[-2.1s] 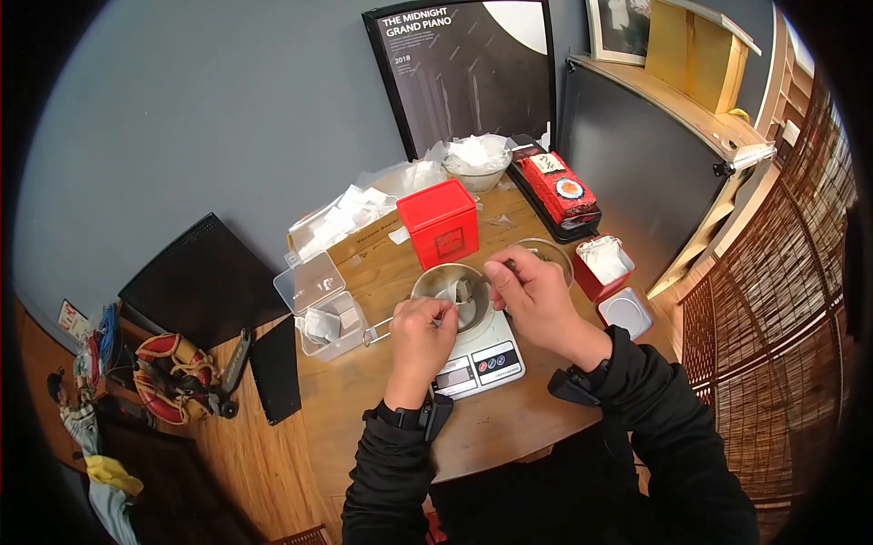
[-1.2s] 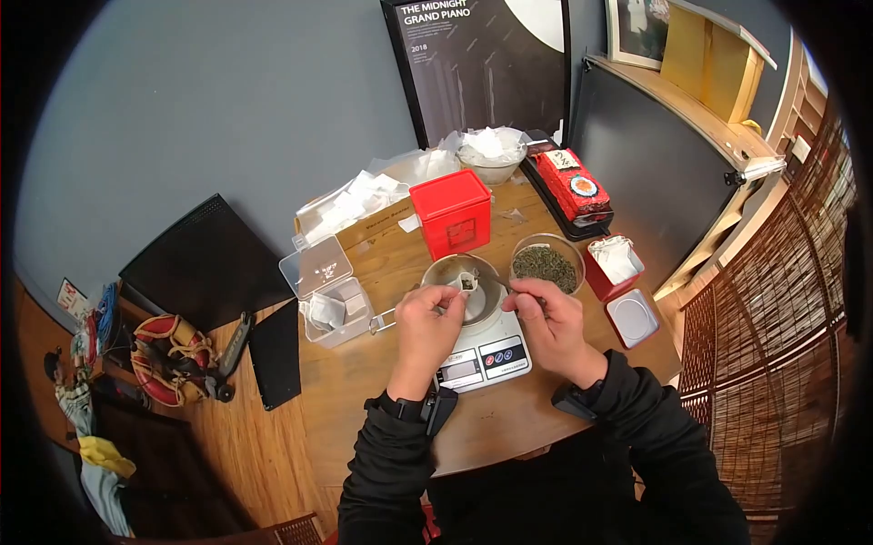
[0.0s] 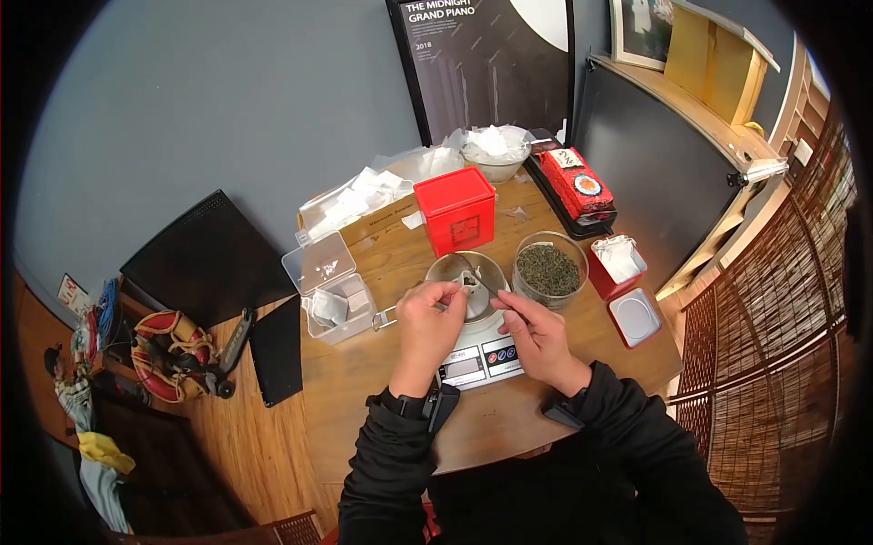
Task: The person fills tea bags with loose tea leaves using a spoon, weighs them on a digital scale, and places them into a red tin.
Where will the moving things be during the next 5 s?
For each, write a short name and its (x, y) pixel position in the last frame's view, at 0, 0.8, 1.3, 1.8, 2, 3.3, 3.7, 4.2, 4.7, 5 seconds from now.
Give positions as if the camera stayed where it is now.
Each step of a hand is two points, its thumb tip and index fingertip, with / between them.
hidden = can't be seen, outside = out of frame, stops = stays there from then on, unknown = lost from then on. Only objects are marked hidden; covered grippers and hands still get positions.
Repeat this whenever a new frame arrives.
metal spoon: (491, 290) (502, 269) (565, 273) (571, 286) (566, 299) (565, 296) (564, 282) (567, 283) (522, 274) (494, 274)
right hand: (506, 315)/(500, 293) (533, 300)/(525, 279) (607, 288)/(596, 275) (603, 295)/(592, 288) (596, 312)/(588, 305) (595, 318)/(587, 310) (593, 308)/(585, 300) (597, 306)/(587, 298) (560, 295)/(546, 286) (529, 291)/(516, 281)

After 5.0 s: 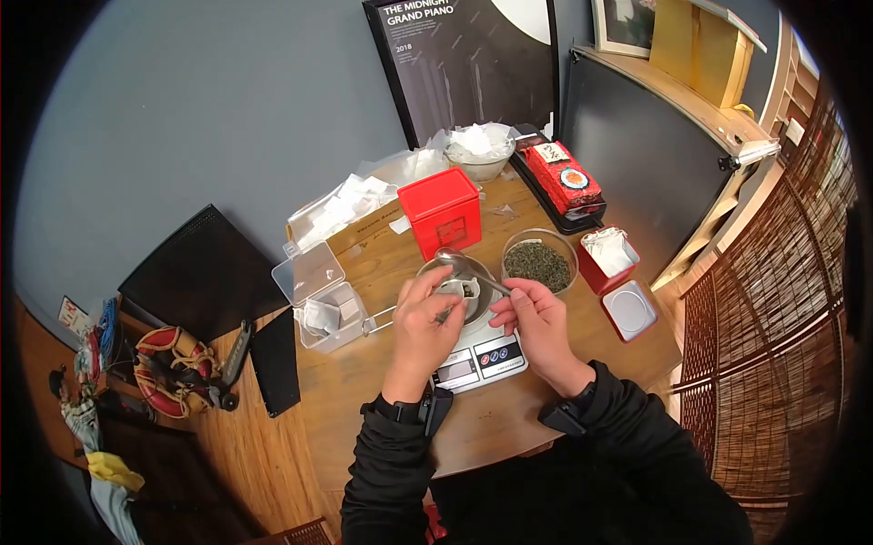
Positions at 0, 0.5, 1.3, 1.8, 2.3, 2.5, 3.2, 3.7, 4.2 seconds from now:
metal spoon: (480, 275) (481, 284) (493, 281) (493, 283) (486, 285) (486, 285) (544, 283) (541, 286) hidden
white drawstring tea bag: (464, 294) (467, 296) (465, 297) (459, 293) (457, 293) (458, 293) (424, 288) (322, 304) (335, 305)
left hand: (460, 303)/(458, 298) (462, 303)/(458, 297) (458, 301)/(457, 298) (445, 294)/(440, 292) (444, 293)/(439, 291) (443, 292)/(438, 291) (394, 282)/(396, 267) (304, 302)/(301, 289) (324, 308)/(314, 296)
right hand: (517, 290)/(504, 281) (510, 292)/(497, 284) (530, 292)/(515, 287) (529, 301)/(516, 291) (521, 308)/(509, 294) (521, 309)/(508, 295) (580, 311)/(570, 297) (577, 313)/(567, 300) unknown

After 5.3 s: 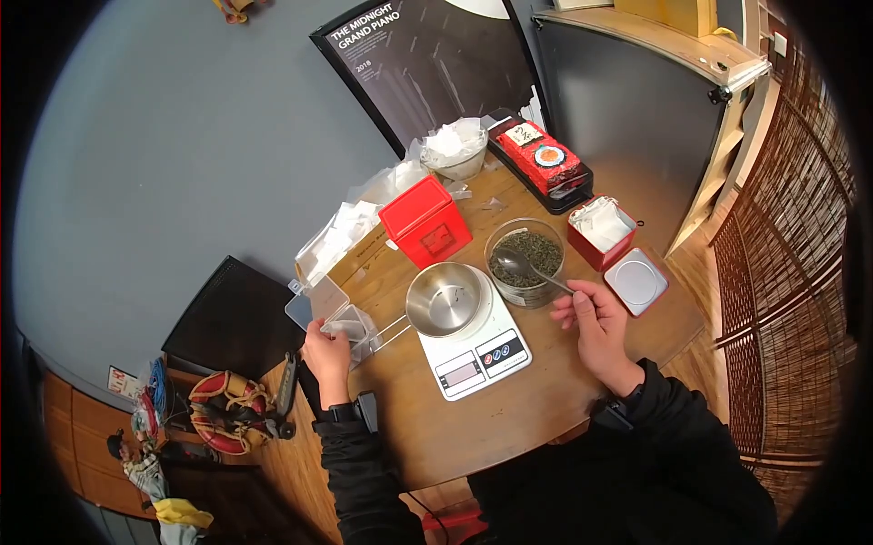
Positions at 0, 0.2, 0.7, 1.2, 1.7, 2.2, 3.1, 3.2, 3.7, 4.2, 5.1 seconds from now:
metal spoon: (540, 274) (556, 261) (546, 266) stops
white drawstring tea bag: hidden hidden hidden hidden (605, 218) (571, 227) (421, 298) stops
left hand: (340, 333)/(320, 320) (337, 335)/(317, 322) (329, 324)/(309, 316) (357, 288)/(343, 283) (374, 279)/(362, 274) (392, 280)/(384, 275) (409, 298)/(388, 259) (416, 301)/(395, 260) (409, 305)/(382, 263) (428, 318)/(423, 300) (424, 321)/(427, 310)
right hand: (578, 295)/(567, 283) (588, 283)/(579, 271) (566, 287)/(573, 265) (605, 238)/(617, 221) (612, 228)/(615, 226) (575, 241)/(568, 234) (437, 286)/(421, 268) (435, 300)/(418, 274) (440, 298)/(434, 288) (442, 303)/(434, 299) (447, 314)/(441, 306)

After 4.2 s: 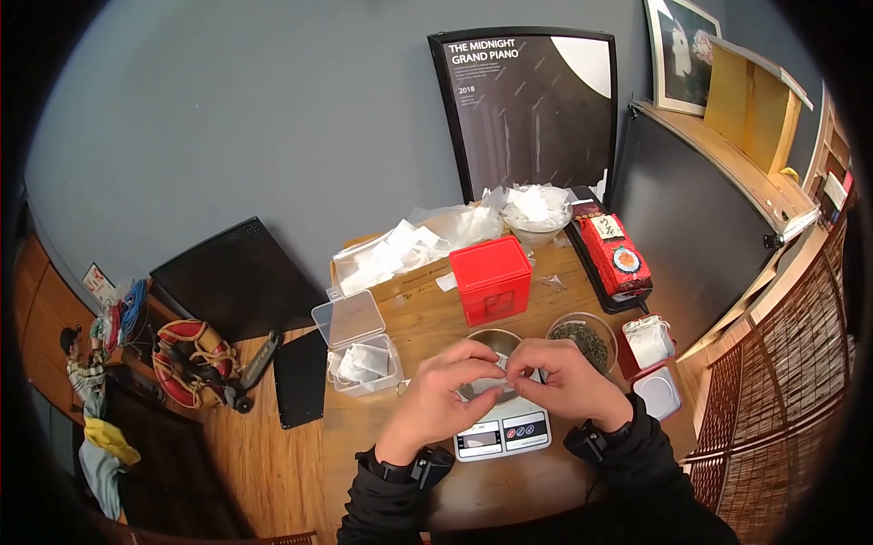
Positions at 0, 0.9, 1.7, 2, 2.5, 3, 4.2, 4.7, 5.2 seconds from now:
white drawstring tea bag: (495, 377) (492, 373) (495, 372) (499, 373) (479, 360) stops
left hand: (495, 391)/(500, 374) (487, 391)/(495, 382) (487, 394)/(491, 386) (478, 381)/(486, 374) (466, 364)/(468, 358) stops
right hand: (515, 381)/(512, 377) (514, 392)/(512, 383) (516, 390)/(516, 381) (521, 375)/(518, 357) (640, 385)/(645, 368) (617, 371)/(618, 364) (620, 367)/(614, 363) (622, 366)/(615, 363) (638, 365)/(632, 363)

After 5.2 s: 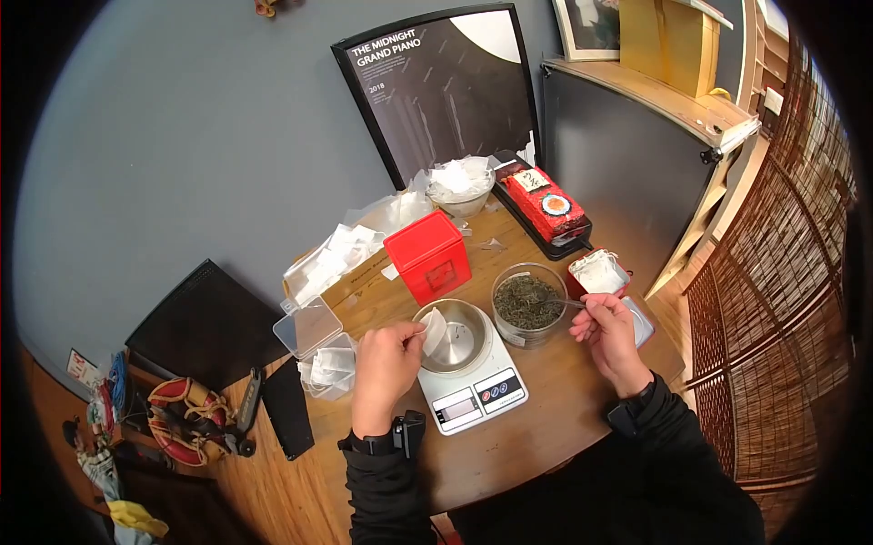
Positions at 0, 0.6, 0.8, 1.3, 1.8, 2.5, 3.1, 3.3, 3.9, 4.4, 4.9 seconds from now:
metal spoon: (561, 302) (538, 311) (508, 326) (502, 334) (498, 332) (491, 334) (492, 332) (491, 331) (492, 329) (490, 336) (486, 337)
white drawstring tea bag: (432, 330) (453, 331) stops
left hand: (419, 336)/(421, 329) (440, 339)/(444, 334) (443, 341)/(449, 336) (446, 341)/(449, 336) (444, 339)/(447, 324) (442, 342)/(448, 316) stops
right hand: (592, 299)/(584, 298) (579, 309)/(569, 308) (554, 322)/(545, 320) (540, 329)/(532, 328) (527, 326)/(520, 326) (513, 330)/(508, 329) (515, 326)/(509, 327) (512, 326)/(506, 327) (516, 326)/(507, 325) (512, 331)/(504, 331) (506, 335)/(498, 333)

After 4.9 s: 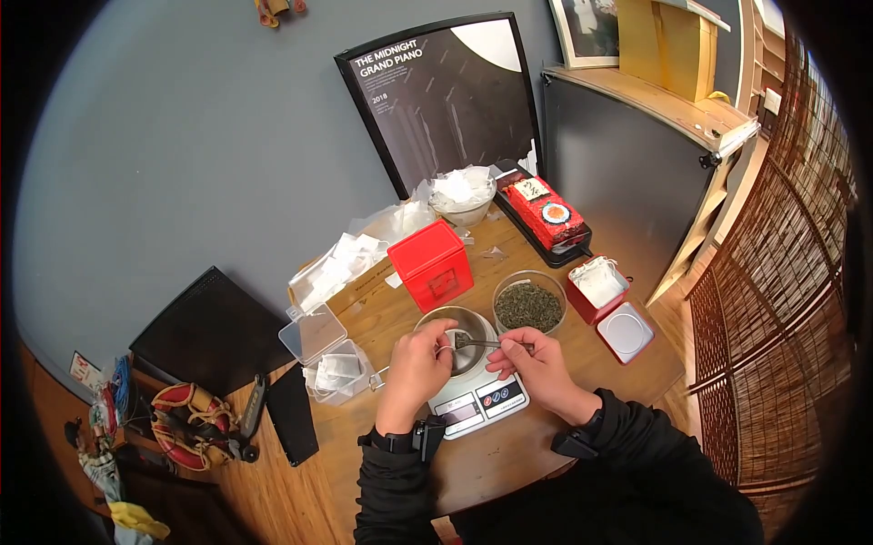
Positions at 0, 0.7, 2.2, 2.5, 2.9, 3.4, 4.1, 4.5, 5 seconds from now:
metal spoon: (487, 343) (490, 343) (484, 344) (481, 340) (471, 335) (467, 329) (463, 330) (466, 329) (476, 332)
right hand: (506, 341)/(498, 340) (510, 340)/(500, 339) (495, 355)/(491, 344) (489, 349)/(488, 340) (479, 337)/(479, 330) (475, 328)/(477, 326) (470, 322)/(473, 326) (477, 321)/(478, 324) (494, 322)/(493, 324)

